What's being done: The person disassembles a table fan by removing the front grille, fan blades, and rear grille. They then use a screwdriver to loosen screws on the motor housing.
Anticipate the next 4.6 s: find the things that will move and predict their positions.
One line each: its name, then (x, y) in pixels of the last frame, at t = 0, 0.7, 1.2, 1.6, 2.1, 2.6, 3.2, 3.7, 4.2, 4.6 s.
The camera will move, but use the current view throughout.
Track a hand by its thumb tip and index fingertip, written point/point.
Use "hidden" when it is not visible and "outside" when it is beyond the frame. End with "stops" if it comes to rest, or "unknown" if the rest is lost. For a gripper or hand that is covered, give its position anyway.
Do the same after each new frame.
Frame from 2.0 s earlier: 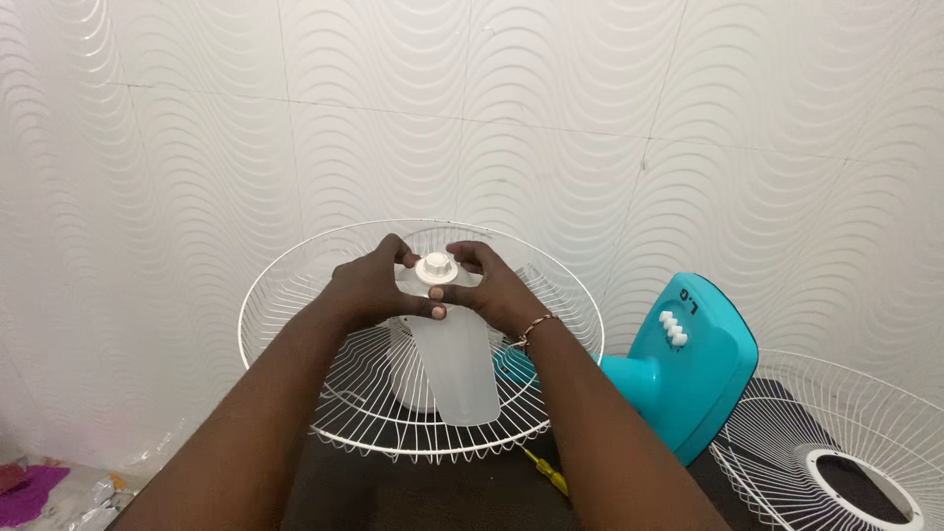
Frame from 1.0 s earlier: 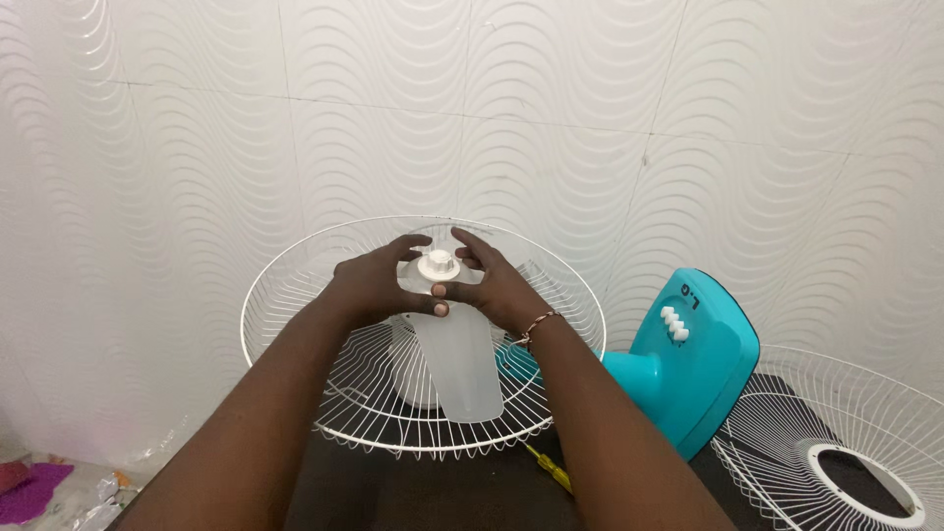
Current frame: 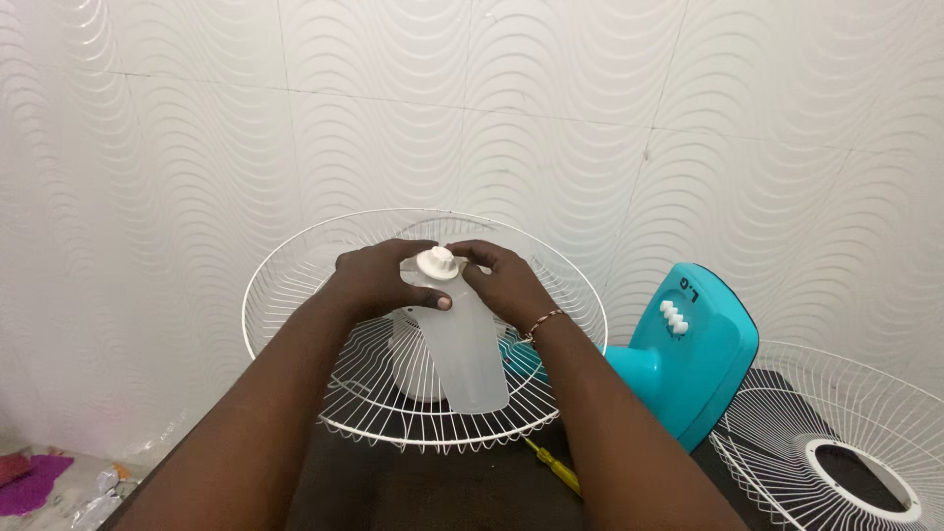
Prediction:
white round blade cap: (440, 263) (450, 262) (459, 255) (512, 258) (714, 298) (920, 351) (775, 462) (801, 506) stops
translucent three-blade fan propeller: (440, 288) (435, 281) (437, 276) (488, 296) stops
left hand: (452, 314)/(432, 253) (453, 316)/(433, 256) (453, 312)/(434, 257) (466, 309)/(463, 241) (600, 340)/(596, 260) (767, 379)/(792, 323) (744, 486)/(749, 481) (740, 483)/(745, 469) (679, 391)/(668, 380) (508, 296)/(479, 261)
right hand: (458, 266)/(445, 252) (441, 277)/(458, 253) (446, 268)/(459, 233) (484, 266)/(506, 226) (621, 276)/(654, 235) (791, 314)/(842, 292) (732, 459)/(739, 445) (765, 405)/(784, 406) (735, 309)/(762, 304) (528, 313)/(552, 268)

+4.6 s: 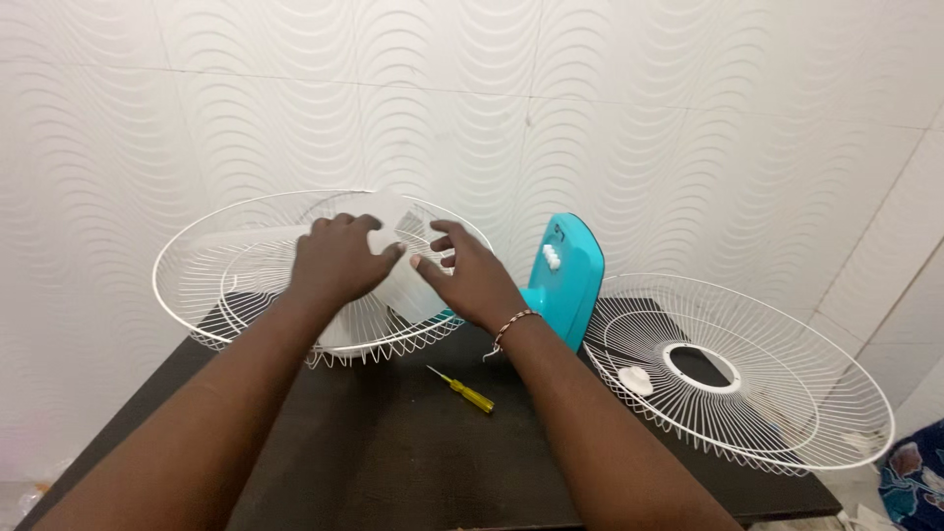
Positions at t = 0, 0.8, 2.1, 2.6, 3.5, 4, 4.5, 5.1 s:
translucent three-blade fan propeller: (376, 248) (347, 238) (348, 239) (340, 231) (339, 226) (324, 229) stops
left hand: (402, 253)/(377, 227) (326, 264)/(330, 244) (330, 250)/(344, 224) (315, 260)/(317, 223) (320, 264)/(294, 234) (320, 266)/(294, 237) stops
right hand: (411, 260)/(434, 224) (386, 306)/(414, 248) (394, 293)/(400, 237) (412, 287)/(431, 229) (423, 278)/(436, 222) (381, 264)/(351, 225) (375, 258)/(363, 247) (371, 261)/(356, 246)

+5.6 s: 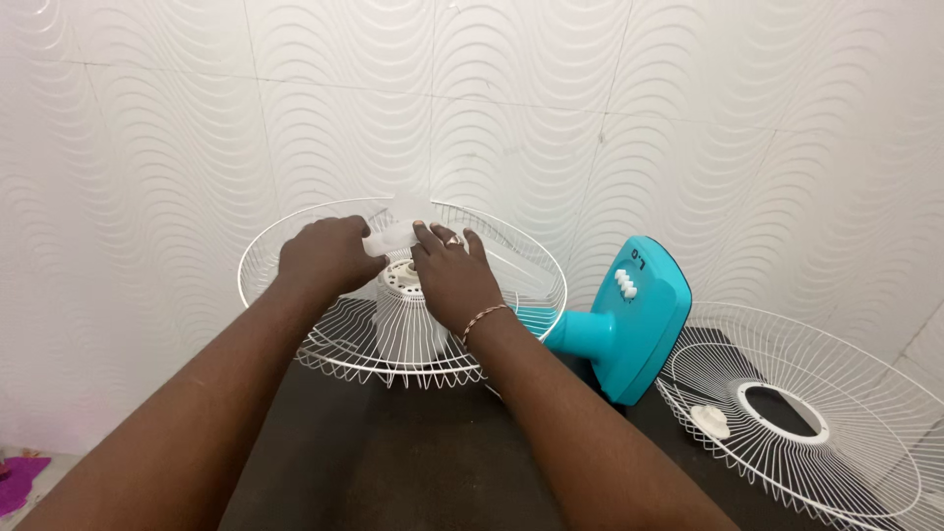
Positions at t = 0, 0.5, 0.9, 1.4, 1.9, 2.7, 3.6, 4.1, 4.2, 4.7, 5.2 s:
translucent three-blade fan propeller: (403, 235) (403, 234) (404, 226) (425, 198) (503, 169) (733, 192) (761, 352) (741, 373) (736, 374) (727, 386) (781, 397)
left hand: (386, 265)/(364, 239) (390, 267)/(365, 235) (401, 270)/(363, 231) (419, 238)/(379, 200) (498, 228)/(468, 178) (733, 288)/(737, 213) (722, 380)/(760, 356) (713, 403)/(734, 382) (705, 412)/(722, 385) (715, 409)/(715, 391) (751, 341)/(761, 331)
right hand: (426, 269)/(420, 252) (439, 263)/(420, 254) (447, 267)/(424, 248) (459, 239)/(445, 212) (529, 215)/(532, 181) (771, 241)/(789, 215) (801, 404)/(804, 367) (785, 433)/(783, 393) (783, 438)/(775, 400) (784, 415)/(776, 415) (778, 314)/(773, 316)

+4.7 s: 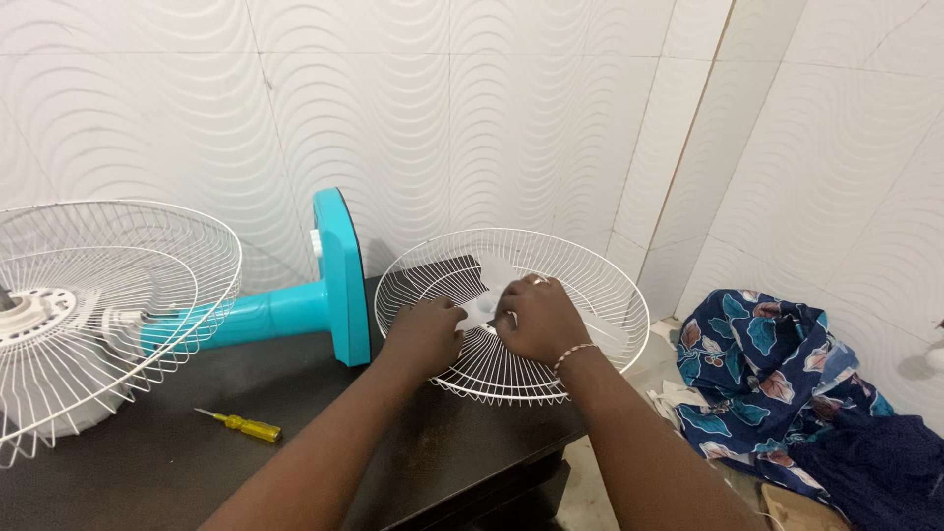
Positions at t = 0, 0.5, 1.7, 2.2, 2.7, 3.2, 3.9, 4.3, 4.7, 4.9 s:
translucent three-blade fan propeller: (491, 307) (530, 300) stops
white grille lock nut: (12, 311) (12, 311) (12, 311) (46, 313) (63, 305) (61, 314) (58, 308) stops
left hand: (460, 337)/(461, 320) (419, 271)/(425, 259) (27, 317)/outside (58, 358)/(60, 305) (70, 352)/(33, 312) (54, 366)/(23, 338) (61, 363)/(46, 275) (55, 375)/(69, 299) (52, 370)/(60, 292) (52, 371)/(55, 296)
right hand: (506, 321)/(504, 322) (427, 239)/(423, 242) (89, 335)/(91, 303) (70, 329)/(98, 303) (93, 312)/(94, 293) (105, 297)/(98, 290) (80, 312)/(107, 294) (8, 337)/(104, 310) (6, 342)/(98, 307) (6, 340)/(96, 312)

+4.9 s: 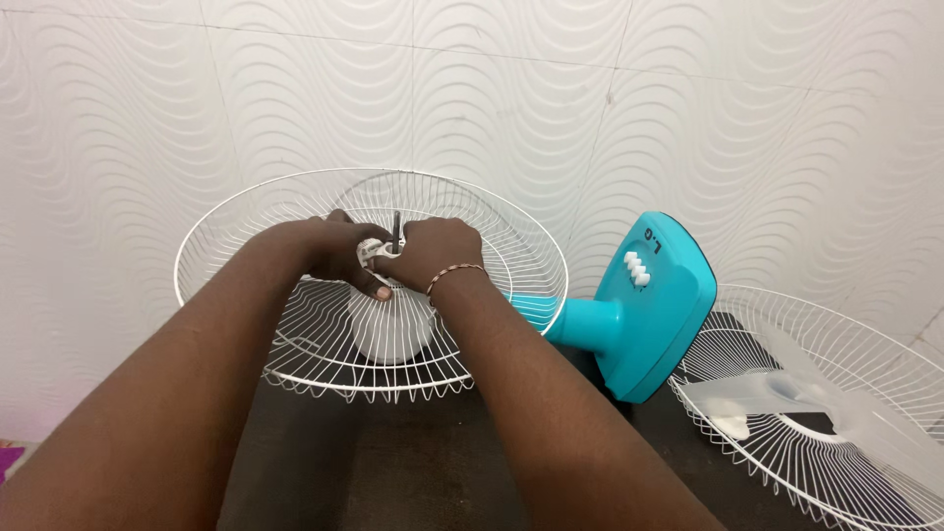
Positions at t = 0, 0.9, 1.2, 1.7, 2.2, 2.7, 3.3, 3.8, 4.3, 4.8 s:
left hand: (388, 302)/(388, 238) (391, 299)/(388, 238) (390, 298)/(390, 235) (388, 297)/(371, 255) (389, 297)/(384, 236) (391, 294)/(371, 247) (390, 296)/(380, 237) (389, 296)/(370, 227) (390, 295)/(380, 225) (389, 295)/(375, 242)
right hand: (370, 268)/(417, 262) (410, 265)/(421, 252) (422, 251)/(423, 248) (412, 264)/(418, 245) (374, 270)/(426, 254) (411, 261)/(423, 238) (392, 266)/(423, 254) (404, 265)/(424, 245) (395, 263)/(425, 250) (405, 263)/(423, 241)

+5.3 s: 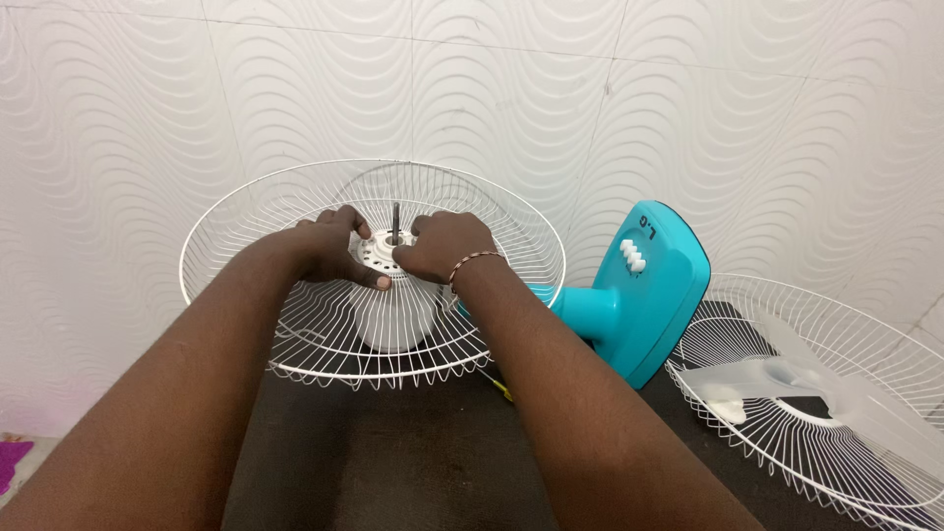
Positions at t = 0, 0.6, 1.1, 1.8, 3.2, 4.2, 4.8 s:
left hand: (391, 290)/(367, 235) (391, 290)/(370, 242) (391, 293)/(377, 224) (387, 291)/(380, 232) (387, 293)/(379, 236) (390, 291)/(373, 213) (388, 288)/(370, 214)

